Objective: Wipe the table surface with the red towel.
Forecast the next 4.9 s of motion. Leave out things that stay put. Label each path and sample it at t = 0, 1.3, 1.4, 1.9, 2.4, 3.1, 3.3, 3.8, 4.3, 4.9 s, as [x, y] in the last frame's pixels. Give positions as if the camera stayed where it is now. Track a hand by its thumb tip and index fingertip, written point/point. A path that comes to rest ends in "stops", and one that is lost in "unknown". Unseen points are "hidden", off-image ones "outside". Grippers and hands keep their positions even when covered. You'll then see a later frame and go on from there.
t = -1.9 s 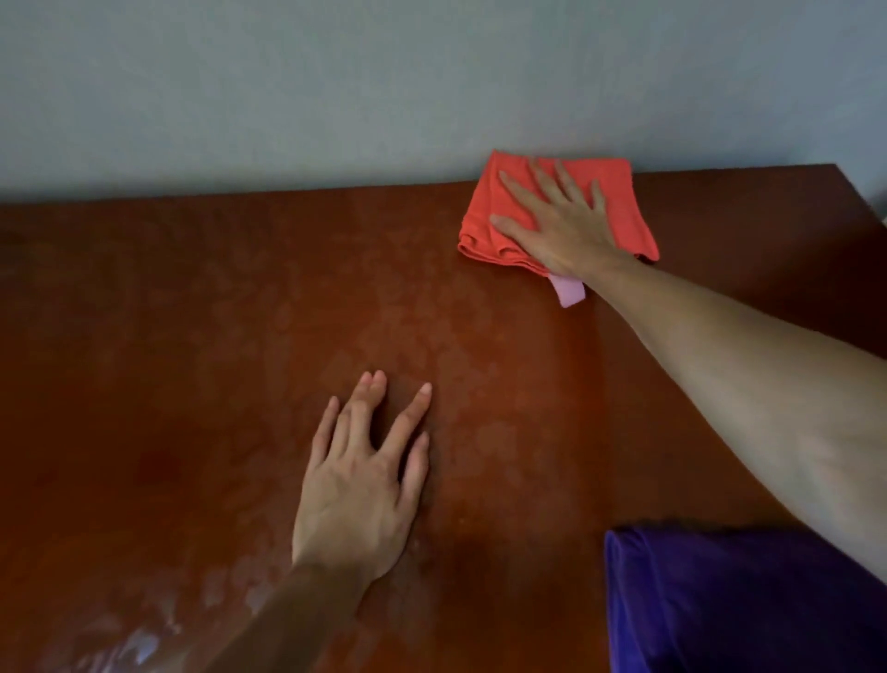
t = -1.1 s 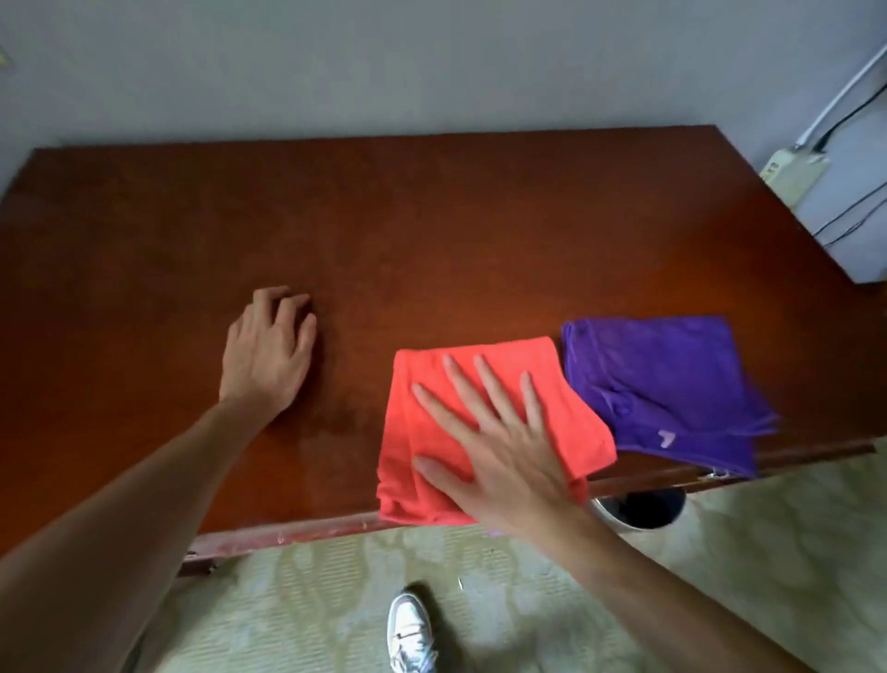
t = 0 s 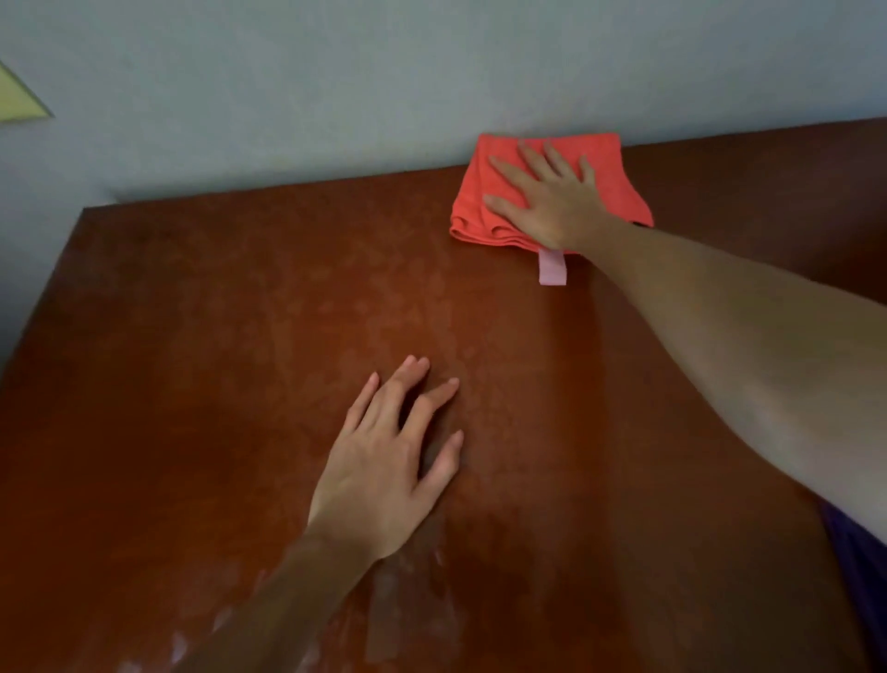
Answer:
red towel: [550, 191] [465, 322] [453, 269] [442, 224] [403, 628] [350, 296] [344, 228] [325, 275] outside [237, 304]
left hand: [457, 434]/[449, 379] [302, 402]/[305, 354] [299, 398]/[305, 349] [296, 400]/[307, 348] [242, 435]/[240, 398] [188, 424]/[198, 376] [189, 422]/[199, 374] [170, 412]/[192, 381] [78, 473]/[82, 443] [80, 429]/[101, 393]
right hand: [489, 201]/[496, 157] [391, 336]/[400, 272] [383, 276]/[394, 223] [378, 233]/[390, 187] [308, 670]/[321, 549] [271, 304]/[289, 249] [274, 237]/[293, 193] [255, 285]/[269, 234] outside/[141, 643] [157, 319]/[176, 260]

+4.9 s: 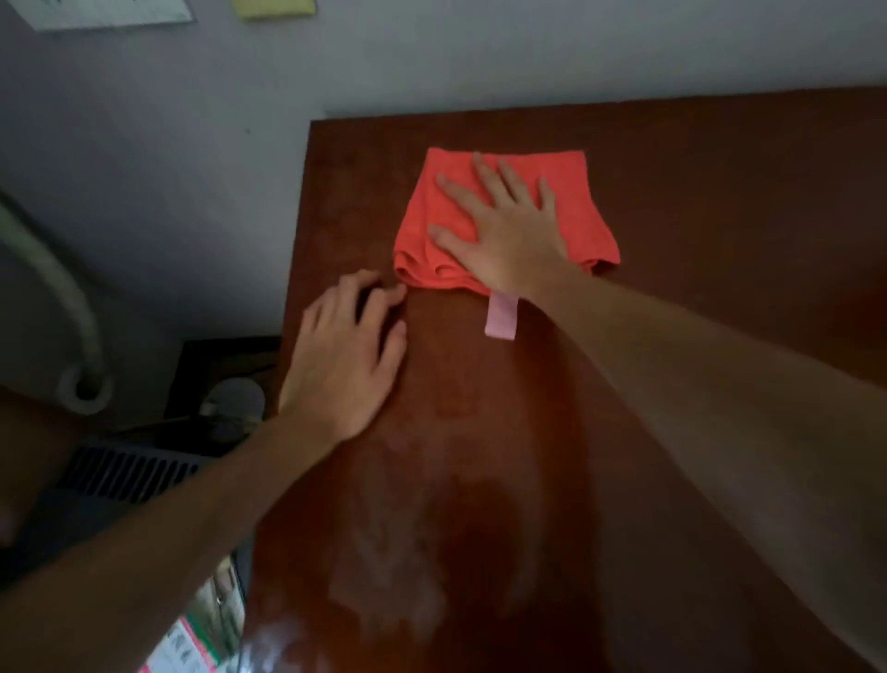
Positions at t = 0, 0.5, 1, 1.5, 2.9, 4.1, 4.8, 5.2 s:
red towel: [506, 219] [479, 159] [462, 535] [403, 389] [350, 611] [357, 512] [376, 382] [377, 160]
left hand: [394, 324]/[391, 296] [391, 323]/[392, 293] [317, 390]/[308, 368] [271, 365]/[286, 346] [281, 524]/[270, 455] [181, 588]/[216, 568] [230, 406]/[242, 382] [332, 318]/[330, 286]
right hand: [432, 228]/[441, 172] [415, 169]/[425, 123] [366, 574]/[376, 466] [313, 412]/[329, 327] [262, 634]/[269, 567] [246, 538]/[271, 444] [288, 384]/[305, 311] [314, 164]/[326, 117]

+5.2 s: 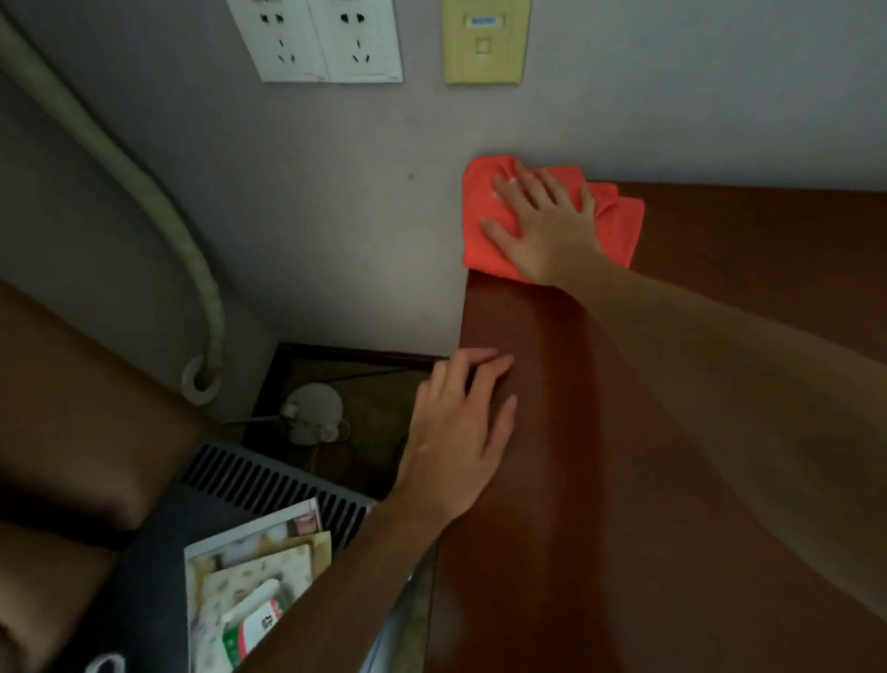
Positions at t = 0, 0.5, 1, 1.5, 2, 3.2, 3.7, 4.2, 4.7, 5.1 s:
red towel: [545, 225] [592, 343] outside [715, 313] [721, 242] [885, 318] [858, 250] outside outside outside
left hand: [513, 396]/[507, 358] [489, 391]/[478, 373] [670, 581]/[662, 539] [676, 405]/[659, 346] [691, 425]/[666, 372] [818, 487]/[754, 420] [813, 484]/[757, 419] [870, 512]/[825, 462] outside outside
right hand: [485, 223]/[500, 177] [529, 356]/[531, 292] outside/[717, 671] [651, 308]/[663, 252] [660, 243]/[672, 195] [820, 310]/[830, 257] [799, 244]/[809, 197] outside outside outside

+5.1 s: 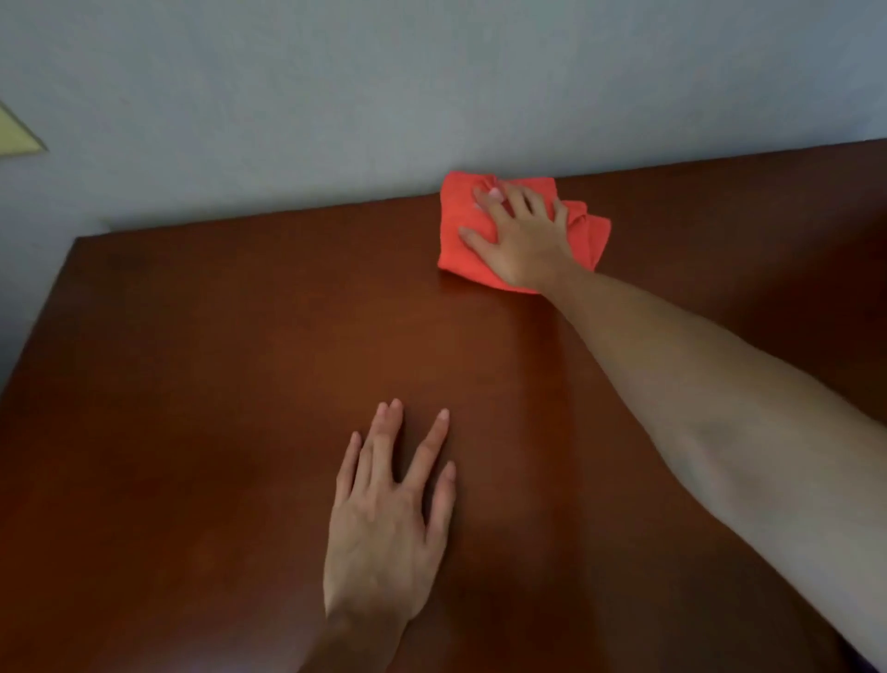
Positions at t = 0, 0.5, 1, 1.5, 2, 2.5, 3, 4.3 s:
red towel: [517, 232] [582, 366] [685, 563] [649, 221] [680, 230] [878, 386] [797, 212] outside
left hand: [445, 471]/[439, 415] [448, 471]/[440, 415] [524, 450]/[513, 410] [625, 373]/[567, 337] [633, 372]/[589, 327] [725, 391]/[679, 350] [765, 332]/[727, 296] outside/[845, 305]
right hand: [463, 233]/[480, 191] [527, 386]/[528, 318] [628, 569]/[612, 479] [609, 221]/[603, 183] [645, 243]/[630, 202] [845, 404]/[802, 337] [759, 215]/[750, 174] outside

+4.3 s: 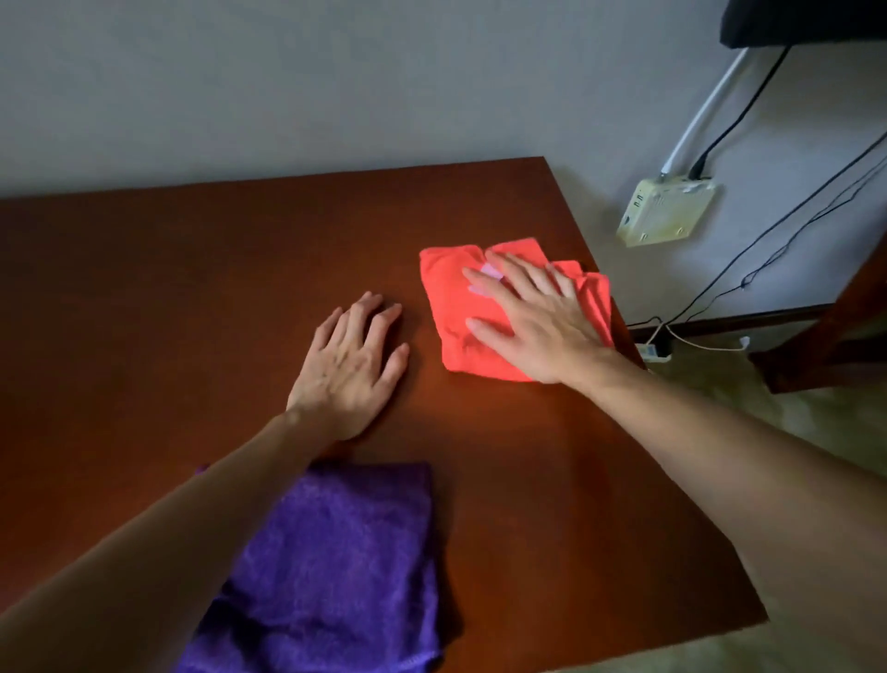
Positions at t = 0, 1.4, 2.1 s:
red towel: [513, 312] [548, 525] [552, 534]
left hand: [400, 348]/[392, 312] [404, 345]/[393, 307] [367, 468]/[359, 427]
right hand: [472, 324]/[469, 275] [491, 546]/[488, 459] [499, 575]/[502, 486]

